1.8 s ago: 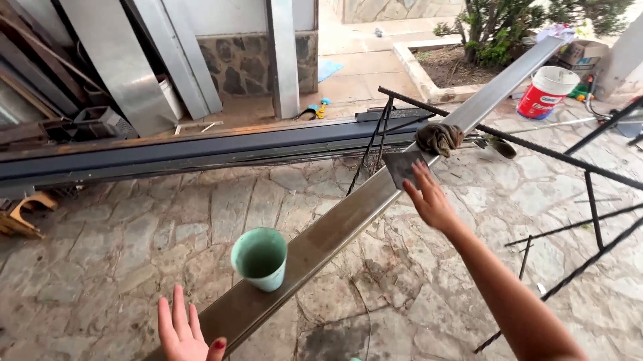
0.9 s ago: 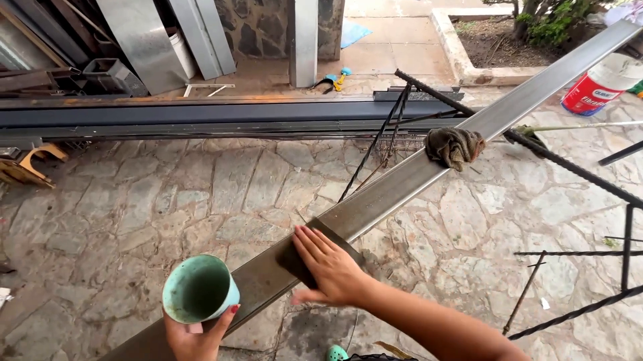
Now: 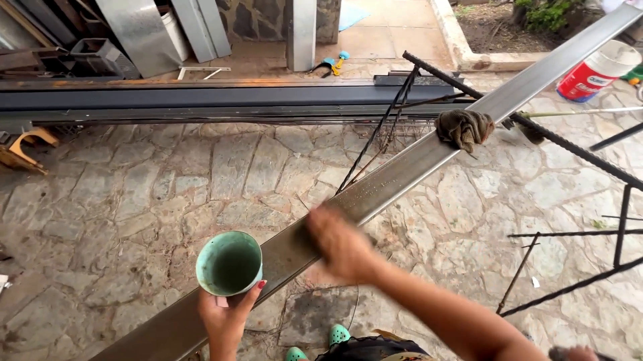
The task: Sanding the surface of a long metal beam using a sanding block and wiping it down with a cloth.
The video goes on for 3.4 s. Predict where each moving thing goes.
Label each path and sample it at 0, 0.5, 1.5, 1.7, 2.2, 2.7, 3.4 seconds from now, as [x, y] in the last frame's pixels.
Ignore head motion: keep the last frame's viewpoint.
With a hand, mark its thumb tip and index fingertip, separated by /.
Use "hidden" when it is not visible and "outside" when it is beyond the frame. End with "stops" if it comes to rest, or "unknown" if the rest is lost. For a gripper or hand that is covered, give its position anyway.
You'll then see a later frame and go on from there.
dark sandpaper sheet: [332, 235] [325, 242] [350, 216] [341, 206] [372, 176] [359, 182] [336, 230]
left hand: [261, 288]/[229, 261] [264, 287]/[230, 257] [261, 286]/[214, 259] [265, 283]/[223, 258] [276, 276]/[224, 255] [268, 279]/[238, 263] [270, 275]/[236, 257]
right hand: [312, 252]/[307, 214] [292, 288]/[309, 219] [315, 223]/[345, 190] [304, 208]/[334, 176] [341, 180]/[362, 156] [327, 196]/[350, 157] [299, 249]/[318, 194]

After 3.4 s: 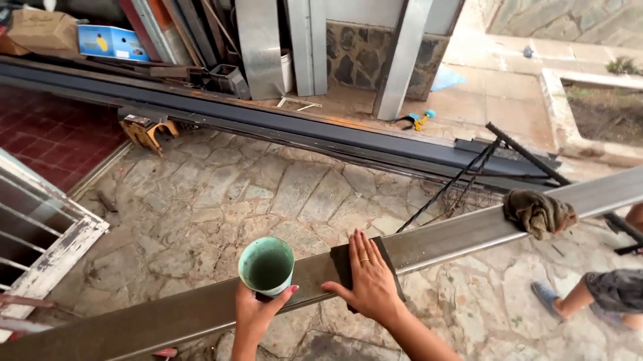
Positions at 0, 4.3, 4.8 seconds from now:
green plastic cup: [266, 268] [278, 262] [282, 262]
dark sandpaper sheet: [366, 271] [392, 250] [293, 226]
right hand: [326, 277]/[357, 232] [414, 254]/[410, 245] [323, 210]/[327, 220]

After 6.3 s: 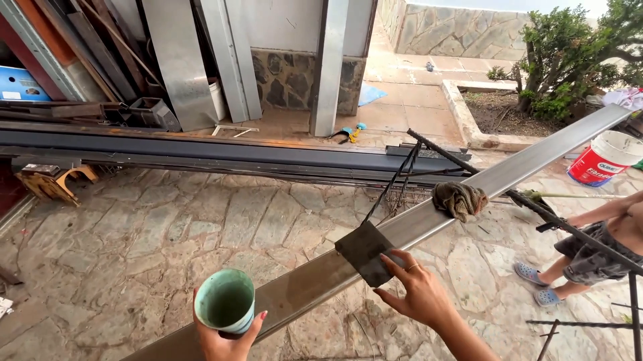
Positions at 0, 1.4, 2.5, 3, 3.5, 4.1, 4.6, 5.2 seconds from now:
green plastic cup: [226, 303] [206, 313] [220, 306] stops
dark sandpaper sheet: [370, 253] [416, 241] [417, 241] [397, 239] [386, 248] [324, 303] [370, 268] [365, 249]
left hand: [262, 314]/[198, 289] [251, 319]/[224, 302] [257, 318]/[239, 298] stops
right hand: [374, 292]/[379, 257] [379, 253]/[400, 217] [386, 234]/[409, 213] [365, 241]/[387, 213] [347, 259]/[375, 221] outside/[299, 286] [340, 300]/[357, 246] [327, 270]/[346, 224]

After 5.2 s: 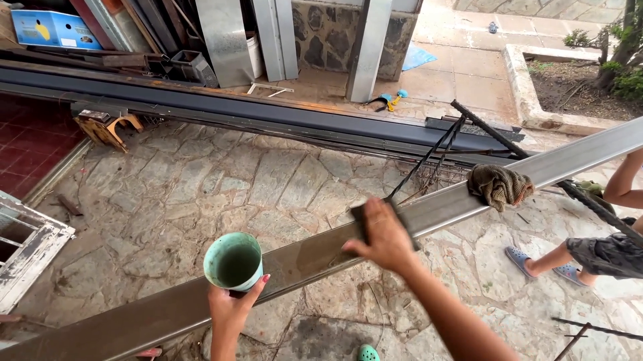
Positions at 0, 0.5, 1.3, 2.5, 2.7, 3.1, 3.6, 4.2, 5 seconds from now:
dark sandpaper sheet: [383, 228] [375, 236] [412, 214] [430, 208] [407, 248] [398, 255] [400, 246] [463, 212] [416, 234]
left hand: [267, 282]/[250, 260] [266, 281]/[253, 266] [263, 287]/[238, 262] [263, 278]/[237, 261] [261, 277]/[236, 262] [262, 277]/[236, 263] [263, 277]/[243, 261] [266, 280]/[237, 268] [270, 280]/[246, 268]
right hand: [340, 244]/[366, 199] [335, 259]/[357, 211] [370, 225]/[395, 188] [391, 217]/[414, 183] [379, 290]/[380, 230] [368, 301]/[372, 234] [365, 288]/[372, 227] [412, 216]/[448, 189] [379, 252]/[405, 209]

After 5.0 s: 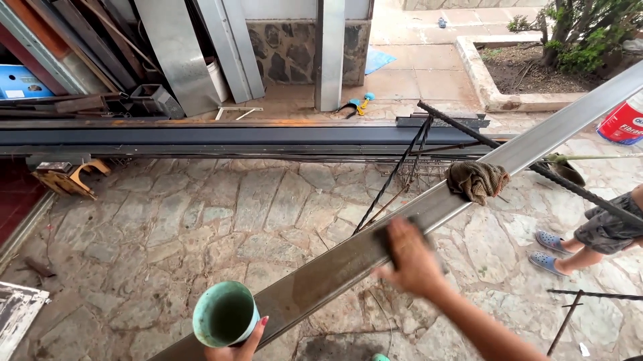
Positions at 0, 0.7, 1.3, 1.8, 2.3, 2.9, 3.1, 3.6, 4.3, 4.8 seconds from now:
dark sandpaper sheet: [406, 244] [365, 261] [333, 285] [388, 267] [410, 241] [368, 252] [358, 290] [389, 257] [341, 285] [371, 259]
left hand: [266, 320]/[239, 311] [265, 321]/[249, 310] [264, 322]/[245, 311] [265, 327]/[249, 316] [266, 325]/[252, 316] [267, 325]/[248, 312] [267, 323]/[250, 313] [266, 323]/[247, 312] stops
right hand: [373, 268]/[391, 220] [320, 285]/[344, 236] [294, 339]/[307, 268] [362, 295]/[375, 240] [382, 257]/[402, 216] [326, 283]/[345, 225] [323, 342]/[334, 269] [349, 277]/[368, 230] [308, 338]/[314, 265] [332, 286]/[351, 235]

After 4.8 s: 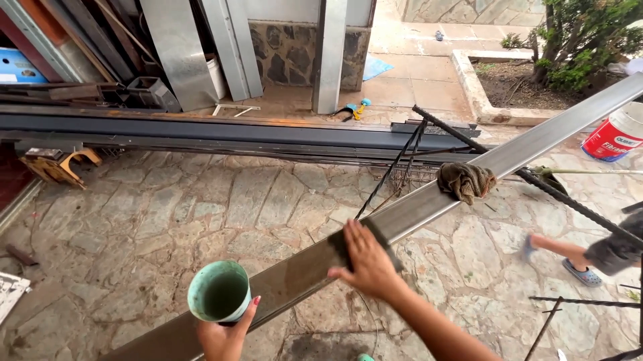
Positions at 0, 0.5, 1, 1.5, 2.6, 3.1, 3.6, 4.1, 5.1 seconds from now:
dark sandpaper sheet: [364, 248] [351, 246] [327, 275] [350, 263] [344, 246] [352, 248] [393, 237] [366, 235] [395, 240]
left hand: [257, 302]/[238, 294] [258, 302]/[239, 289] [259, 302]/[240, 289] [258, 298]/[236, 288] [254, 319]/[170, 295] [366, 267]/[337, 237] [429, 237]/[394, 208] [404, 237]/[365, 206] [435, 242]/[392, 212]
right hand: [326, 271]/[345, 225] [307, 274]/[331, 222] [295, 327]/[301, 258] [314, 305]/[327, 244] [307, 275]/[323, 224] [444, 159]/[446, 163] [446, 155]/[458, 175] [446, 154]/[455, 175] [449, 159]/[455, 172]

